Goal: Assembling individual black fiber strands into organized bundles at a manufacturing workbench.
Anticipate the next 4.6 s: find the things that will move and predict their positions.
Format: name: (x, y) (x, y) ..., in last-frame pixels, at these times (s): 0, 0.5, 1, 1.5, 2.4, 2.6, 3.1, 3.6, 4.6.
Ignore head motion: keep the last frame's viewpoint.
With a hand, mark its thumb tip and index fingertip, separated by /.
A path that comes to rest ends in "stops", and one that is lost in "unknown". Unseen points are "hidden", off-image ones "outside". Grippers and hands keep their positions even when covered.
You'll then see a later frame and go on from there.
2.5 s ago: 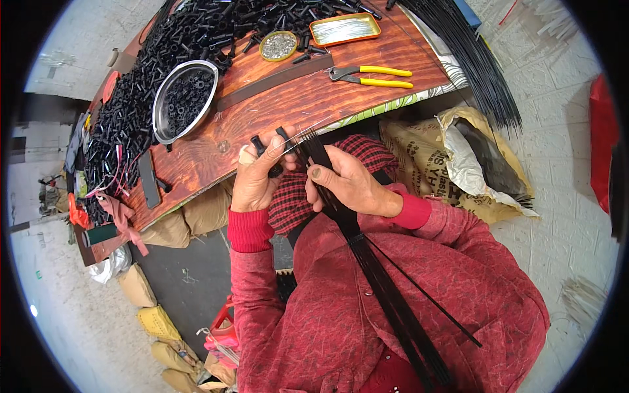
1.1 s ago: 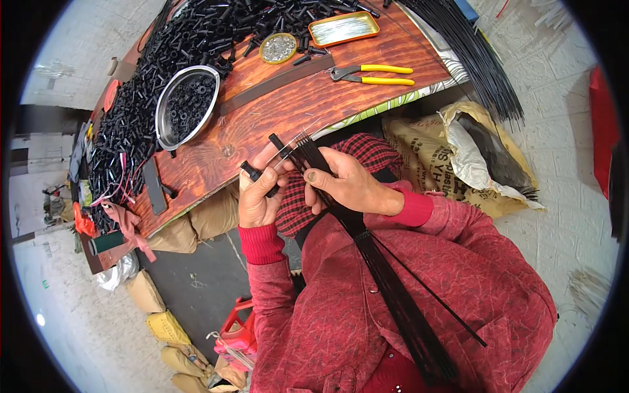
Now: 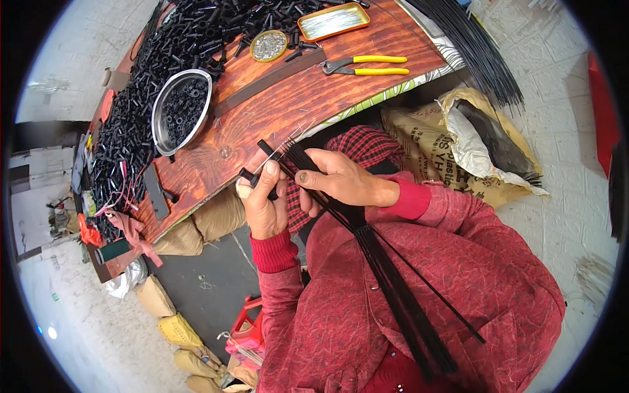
black plastic tubular hub: (255, 181) (247, 185) (245, 186) (246, 185) (250, 179) (252, 176) (222, 171) (236, 184) (238, 172)
left hand: (271, 162)/(267, 153) (272, 169)/(264, 152) (270, 168)/(262, 152) (267, 175)/(264, 157) (269, 169)/(270, 149) (272, 166)/(273, 148) (206, 165)/(210, 142) (256, 170)/(256, 173) (233, 165)/(235, 151)
right hand: (297, 175)/(295, 179) (294, 179)/(292, 181) (295, 172)/(300, 182) (295, 172)/(298, 188) (285, 164)/(264, 162) (284, 161)/(266, 166) (282, 166)/(274, 176) (281, 167)/(269, 172) (281, 170)/(273, 178)

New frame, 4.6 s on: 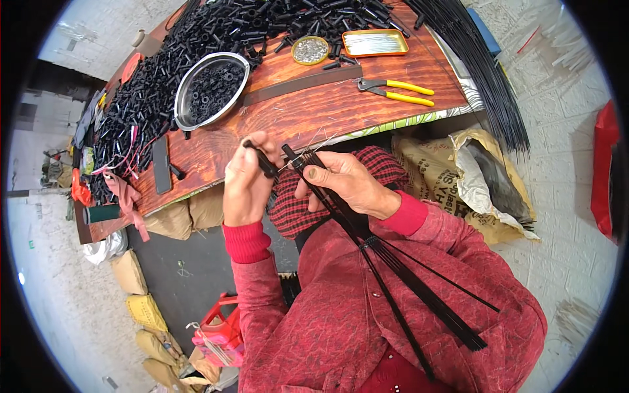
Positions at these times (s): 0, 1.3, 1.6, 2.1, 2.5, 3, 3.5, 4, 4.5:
black plastic tubular hub: (262, 160) (264, 153) (269, 151) stops
left hand: (260, 152)/(264, 140) (258, 157)/(264, 122) (261, 155)/(264, 124) (267, 159)/(267, 127) (266, 160)/(269, 129) (265, 155)/(268, 134) (266, 151)/(262, 132) (265, 148)/(269, 132) (264, 157)/(267, 137)
right hand: (308, 167)/(295, 174) (298, 174)/(293, 188) (299, 172)/(293, 187) (299, 172)/(292, 185) (298, 174)/(292, 187) (300, 174)/(291, 186) (300, 171)/(294, 184) (300, 172)/(292, 184) (299, 173)/(289, 184)

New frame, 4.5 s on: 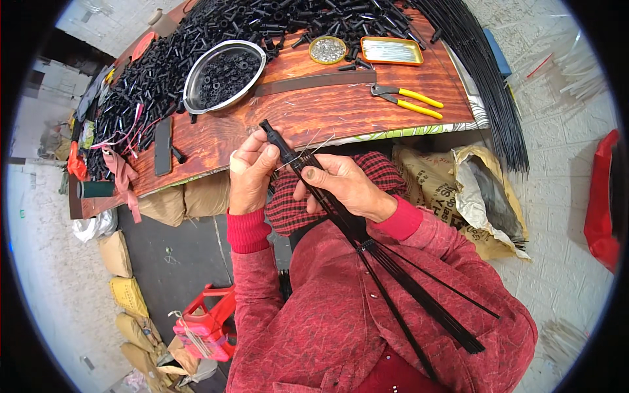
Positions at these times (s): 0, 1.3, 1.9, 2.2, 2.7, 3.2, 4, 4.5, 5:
bundle of long black ribs: (366, 245) (365, 242) (368, 243) (357, 241) (366, 253) (366, 243) (366, 240) (326, 153) (302, 159)
black plastic tubular hub: (277, 140) (277, 143) (276, 151) (272, 147) (297, 148) (278, 145) (284, 135) (294, 59) (272, 70)
left hand: (273, 148)/(277, 129) (277, 151)/(279, 131) (278, 159)/(274, 136) (283, 175)/(269, 135) (306, 171)/(286, 135) (290, 171)/(279, 137) (295, 157)/(293, 127) (290, 166)/(249, 111) (282, 97)/(266, 94)
right hand: (307, 168)/(294, 177) (305, 167)/(295, 178) (308, 173)/(297, 185) (300, 165)/(291, 176) (321, 171)/(311, 179) (306, 170)/(294, 177) (311, 158)/(293, 162) (304, 89)/(296, 90) (288, 101)/(286, 86)

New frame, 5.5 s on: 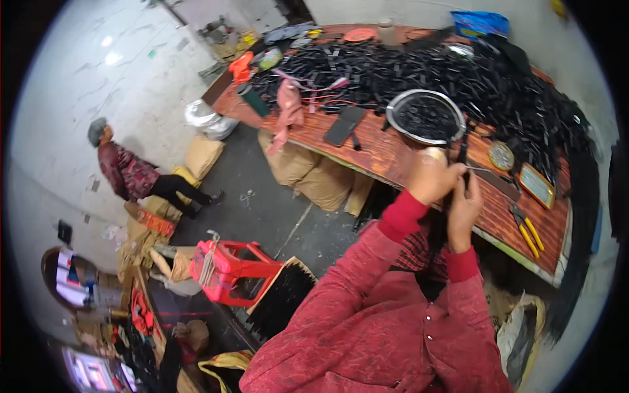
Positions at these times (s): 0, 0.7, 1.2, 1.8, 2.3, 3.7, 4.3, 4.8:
black plastic tubular hub: (463, 151) (448, 166) (447, 160) (445, 161) (446, 161) (440, 165) (436, 165) (441, 166)
left hand: (456, 165)/(450, 158) (445, 170)/(446, 157) (446, 173)/(448, 157) (443, 174)/(445, 154) (446, 180)/(447, 154) (438, 182)/(443, 167) (442, 191)/(443, 169) (447, 191)/(451, 167)
right hand: (458, 175)/(464, 163) (449, 190)/(455, 187) (449, 187)/(446, 193) (446, 189)/(445, 195) (446, 191)/(448, 195) (440, 199)/(445, 204) stops

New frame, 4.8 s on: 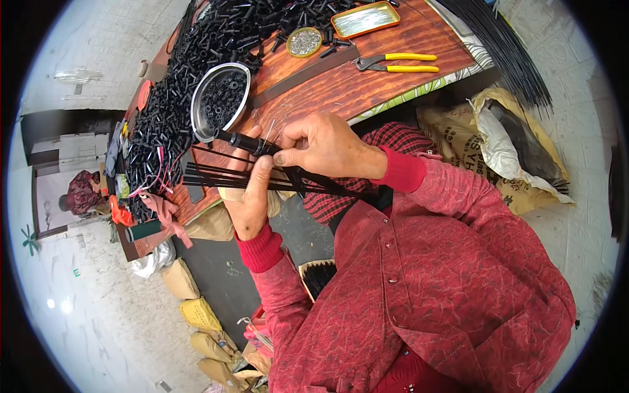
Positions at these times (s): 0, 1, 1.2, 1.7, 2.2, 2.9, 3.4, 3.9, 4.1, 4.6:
black plastic tubular hub: (243, 142) (238, 150) (236, 151) (234, 152) (238, 144) (232, 150) (235, 149) (240, 142) stops
left hand: (268, 155)/(252, 131) (263, 163)/(240, 135) (259, 164)/(241, 147) (254, 163)/(236, 147) (257, 158)/(239, 141) (257, 161)/(239, 142) (255, 161)/(242, 138) (261, 158)/(244, 137) stops
right hand: (281, 161)/(295, 154) (278, 173)/(270, 161) (276, 173)/(270, 160) (275, 171)/(271, 158) (271, 164)/(273, 153) (274, 164)/(281, 158) (272, 164)/(286, 153) (274, 144)/(287, 140) (280, 156)/(285, 148) (283, 154)/(291, 153)

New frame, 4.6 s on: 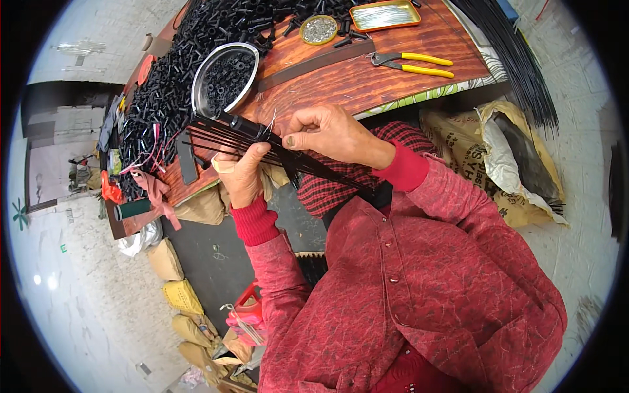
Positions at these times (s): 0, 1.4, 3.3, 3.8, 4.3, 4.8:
bundle of long black ribs: (292, 160) (285, 160) (295, 171) (292, 173) (282, 168) (283, 169)
left hand: (262, 143)/(242, 121) (261, 133)/(253, 121) (276, 144)/(261, 128) (268, 146)/(254, 127) (267, 147)/(252, 122) (272, 146)/(254, 125)
right hand: (287, 143)/(294, 142) (282, 134)/(291, 129) (287, 148)/(305, 138) (290, 149)/(309, 143) (287, 152)/(295, 144) (287, 153)/(298, 147)

